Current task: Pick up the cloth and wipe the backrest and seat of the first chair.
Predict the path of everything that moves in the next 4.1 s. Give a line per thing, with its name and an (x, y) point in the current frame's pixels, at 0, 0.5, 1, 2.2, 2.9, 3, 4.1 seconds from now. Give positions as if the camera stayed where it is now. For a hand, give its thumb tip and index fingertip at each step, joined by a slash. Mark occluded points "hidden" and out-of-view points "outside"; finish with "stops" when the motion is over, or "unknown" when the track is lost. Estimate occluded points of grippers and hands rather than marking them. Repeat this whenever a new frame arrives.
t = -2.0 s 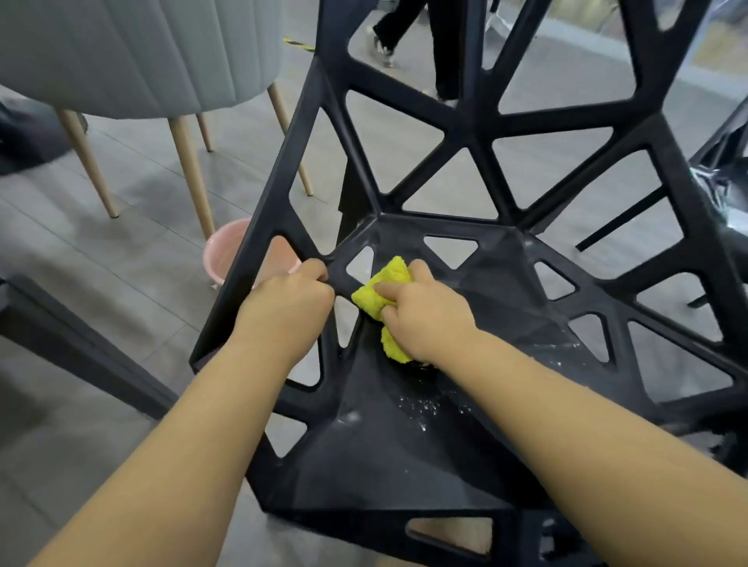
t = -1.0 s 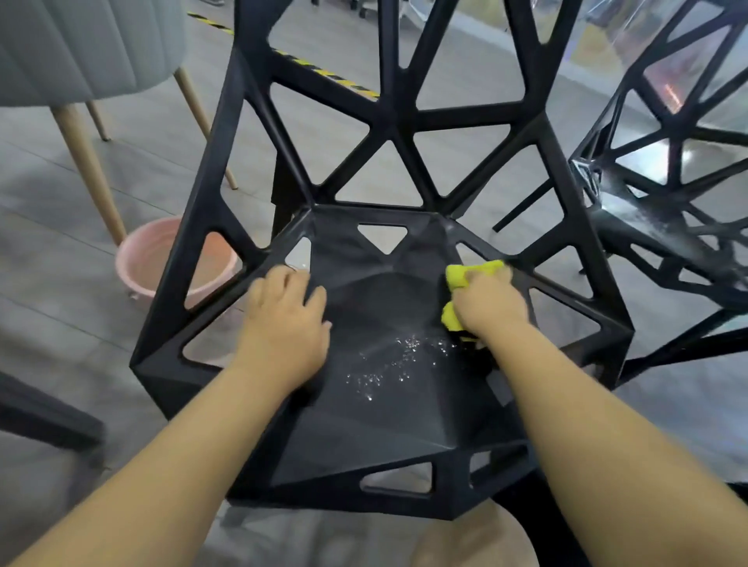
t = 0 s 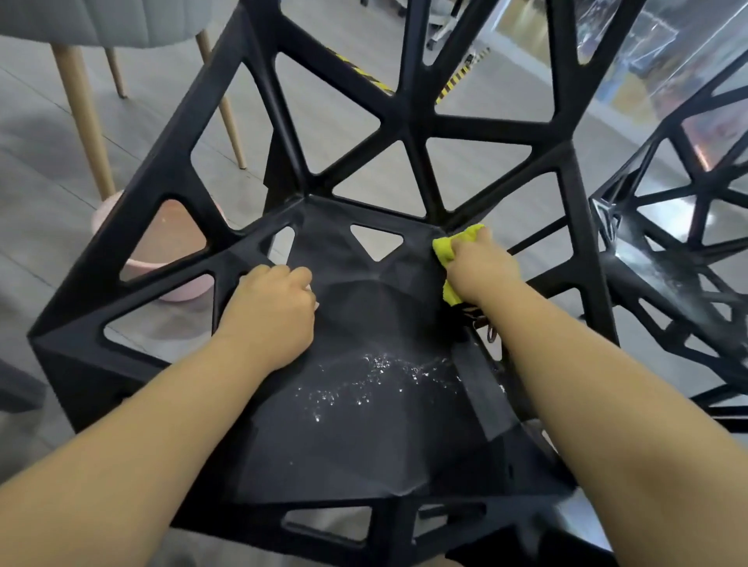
yellow cloth: (456, 260) (413, 336) (412, 352) (273, 320) (223, 395) (209, 439) (491, 397)
black lattice chair: (372, 269) (368, 273) (361, 282) (346, 291) (345, 303) (343, 304) (366, 293)
left hand: (295, 313)/(285, 317) (291, 309)/(284, 314) (186, 363)/(185, 368) (134, 361)/(148, 360) (130, 355)/(145, 363) (131, 358)/(143, 362) (316, 416)/(312, 399)
right hand: (463, 271)/(459, 258) (416, 334)/(410, 322) (408, 356)/(406, 342) (253, 313)/(266, 291) (189, 443)/(227, 399) (193, 492)/(222, 432) (489, 391)/(492, 373)

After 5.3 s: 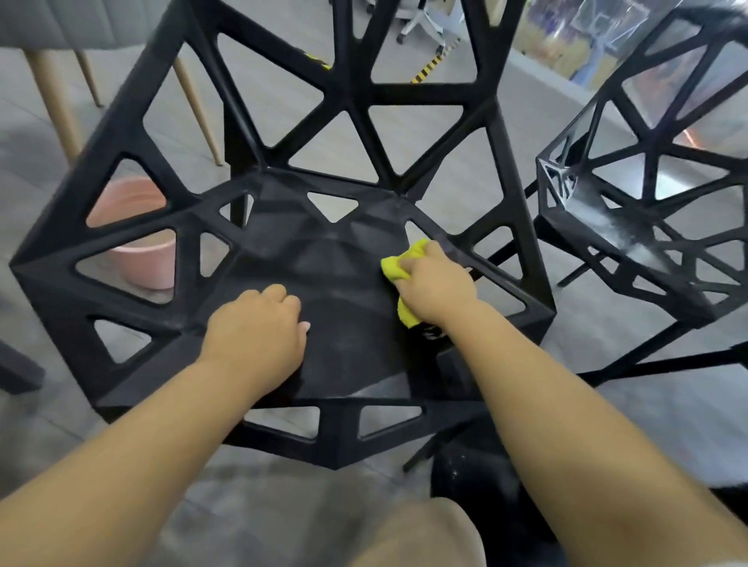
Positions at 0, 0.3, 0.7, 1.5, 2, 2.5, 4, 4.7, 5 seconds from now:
yellow cloth: (406, 276) (450, 244) (470, 273) (507, 320) (503, 333) (505, 336) (312, 371) (249, 348) (281, 339)
black lattice chair: (330, 234) (336, 232) (334, 233) (333, 238) (333, 242) (340, 238) (327, 240) (311, 237) (303, 237)
left hand: (309, 314)/(286, 314) (345, 321)/(340, 312) (356, 323)/(344, 313) (348, 355)/(340, 342) (359, 350)/(342, 347) (377, 330)/(365, 328) (232, 351)/(241, 335) (144, 331)/(146, 333) (145, 333)/(149, 338)
right hand: (407, 278)/(405, 273) (456, 256)/(451, 246) (480, 270)/(483, 266) (497, 319)/(509, 294) (499, 330)/(514, 305) (490, 340)/(511, 313) (295, 393)/(328, 349) (234, 376)/(266, 333) (250, 364)/(292, 334)

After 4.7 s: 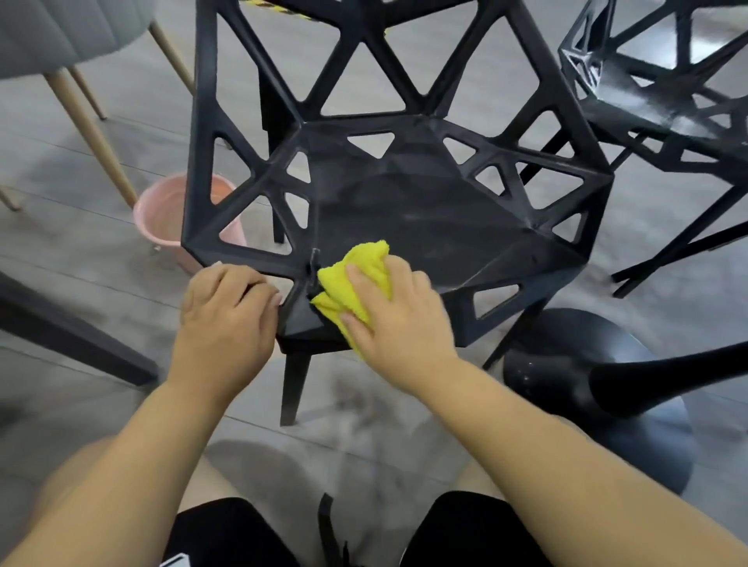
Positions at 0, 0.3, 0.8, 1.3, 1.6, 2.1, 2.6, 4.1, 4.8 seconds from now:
yellow cloth: (351, 284) (374, 272) (348, 294) (407, 299) (384, 326) (437, 173) (452, 8) (478, 80) (478, 138)
black lattice chair: (380, 173) (374, 175) (371, 174) (351, 191) (325, 219) (337, 198) (324, 157) (332, 181) (333, 180)
left hand: (266, 286)/(263, 291) (266, 288)/(266, 294) (257, 295)/(267, 295) (274, 319)/(246, 346) (241, 354)/(199, 393) (352, 234)/(330, 238) (362, 187)/(342, 180) (382, 199)/(387, 177) (381, 197)/(388, 183)
right hand: (348, 307)/(359, 270) (357, 296)/(380, 268) (345, 334)/(357, 284) (379, 305)/(397, 265) (356, 325)/(360, 289) (430, 184)/(446, 129) (458, 17)/outside (484, 94)/(485, 55) (479, 150)/(482, 119)

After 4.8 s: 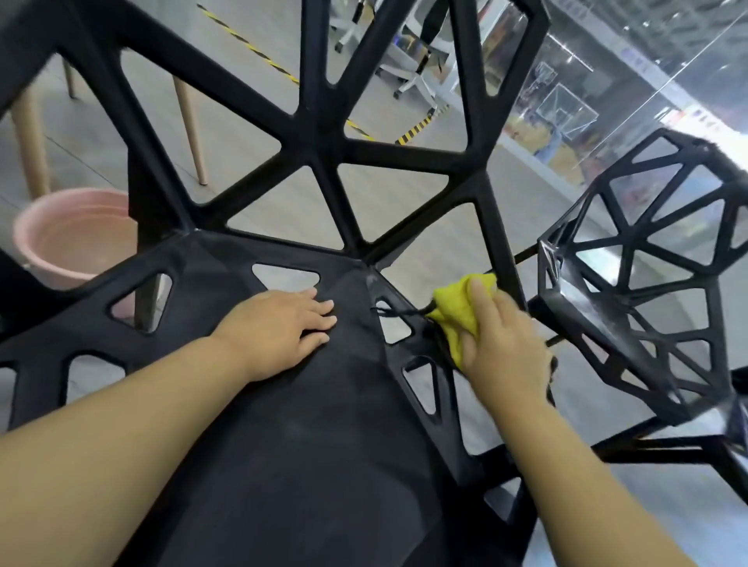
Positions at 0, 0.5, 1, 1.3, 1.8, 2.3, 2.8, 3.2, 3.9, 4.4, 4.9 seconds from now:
yellow cloth: (460, 309) (456, 339) (403, 384) (521, 388) (476, 447) (481, 450) (487, 297) (480, 345) (438, 446) (417, 475) outside
black lattice chair: (286, 286) (285, 297) (282, 299) (284, 300) (283, 307) (284, 312) (283, 310) (281, 310) (284, 310) (299, 306) (356, 235)
left hand: (334, 329)/(348, 312) (343, 356)/(335, 310) (327, 349)/(327, 318) (322, 351)/(325, 321) (359, 389)/(358, 355) (355, 391)/(350, 367) (356, 390)/(357, 360) (349, 392)/(345, 366) (344, 399)/(332, 388) (230, 536)/(232, 503) outside
right hand: (459, 323)/(469, 289) (463, 376)/(461, 330) (396, 392)/(394, 352) (510, 425)/(508, 375) (466, 448)/(485, 400) (483, 476)/(502, 424) (506, 318)/(505, 274) (503, 376)/(478, 343) (416, 471)/(443, 427) (396, 513)/(421, 465) outside

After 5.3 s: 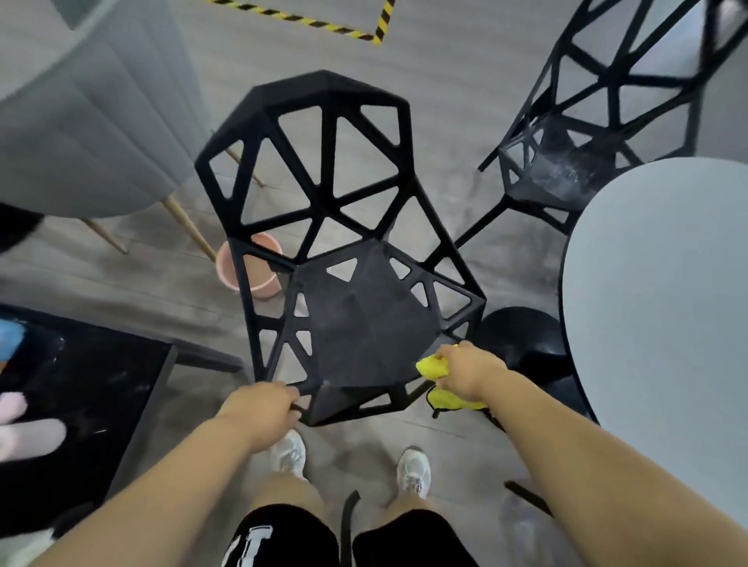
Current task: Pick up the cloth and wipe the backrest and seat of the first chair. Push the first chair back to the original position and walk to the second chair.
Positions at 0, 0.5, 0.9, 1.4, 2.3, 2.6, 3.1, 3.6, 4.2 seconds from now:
yellow cloth: (442, 381) (344, 370) (358, 325) (305, 216) (346, 218) (347, 229) (333, 237) (267, 166) (234, 210)
black lattice chair: (345, 271) (303, 260) (304, 248) (295, 205) (322, 204) (314, 203) (328, 220) (320, 202) (297, 201)
left hand: (299, 406)/(299, 400) (198, 349)/(199, 342) (198, 268)/(206, 270) (172, 103)/(228, 109) (256, 145)/(272, 140) (221, 150)/(228, 142) (241, 128)/(259, 140) (307, 113)/(333, 125) (250, 135)/(260, 141)
right hand: (438, 380)/(436, 355) (335, 364)/(354, 333) (344, 312)/(372, 286) (296, 205)/(326, 194) (340, 206)/(376, 204) (342, 216)/(377, 216) (330, 226)/(361, 221) (249, 154)/(275, 159) (197, 215)/(239, 202)

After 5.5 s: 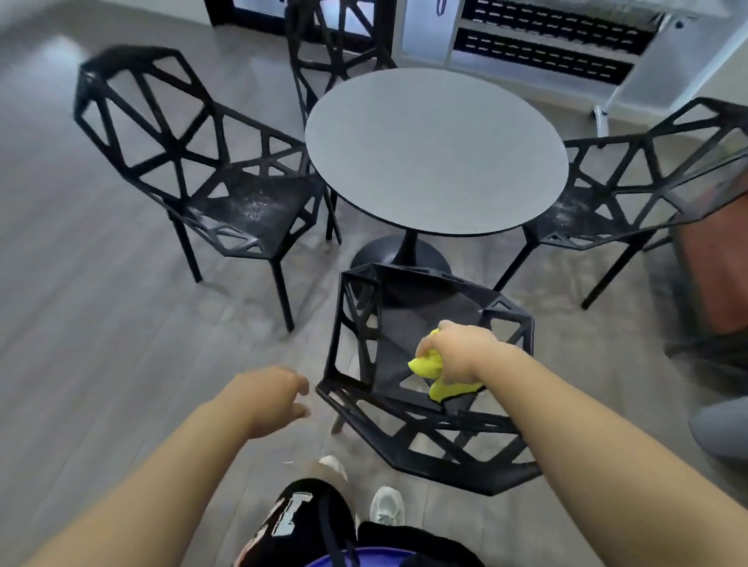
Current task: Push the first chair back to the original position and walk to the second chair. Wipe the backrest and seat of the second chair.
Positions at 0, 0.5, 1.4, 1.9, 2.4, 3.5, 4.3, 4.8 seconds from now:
yellow cloth: (435, 369) (265, 262) (218, 152) (218, 160) (201, 165) (175, 156) (120, 58) (79, 85)
black lattice chair: (222, 187) (222, 187) (222, 187) (213, 186) (219, 188) (218, 193) (204, 171) (204, 175)
left hand: (316, 404)/(313, 386) (150, 302)/(153, 292) (147, 199)/(140, 198) (160, 182)/(146, 189) (142, 172)/(139, 176) (125, 181)/(123, 176) (96, 131)/(102, 142) (96, 134)/(104, 144)
right hand: (435, 383)/(416, 354) (263, 274)/(259, 254) (213, 155)/(212, 145) (215, 162)/(212, 152) (197, 166)/(192, 154) (170, 155)/(164, 140) (118, 51)/(125, 38) (81, 96)/(65, 74)

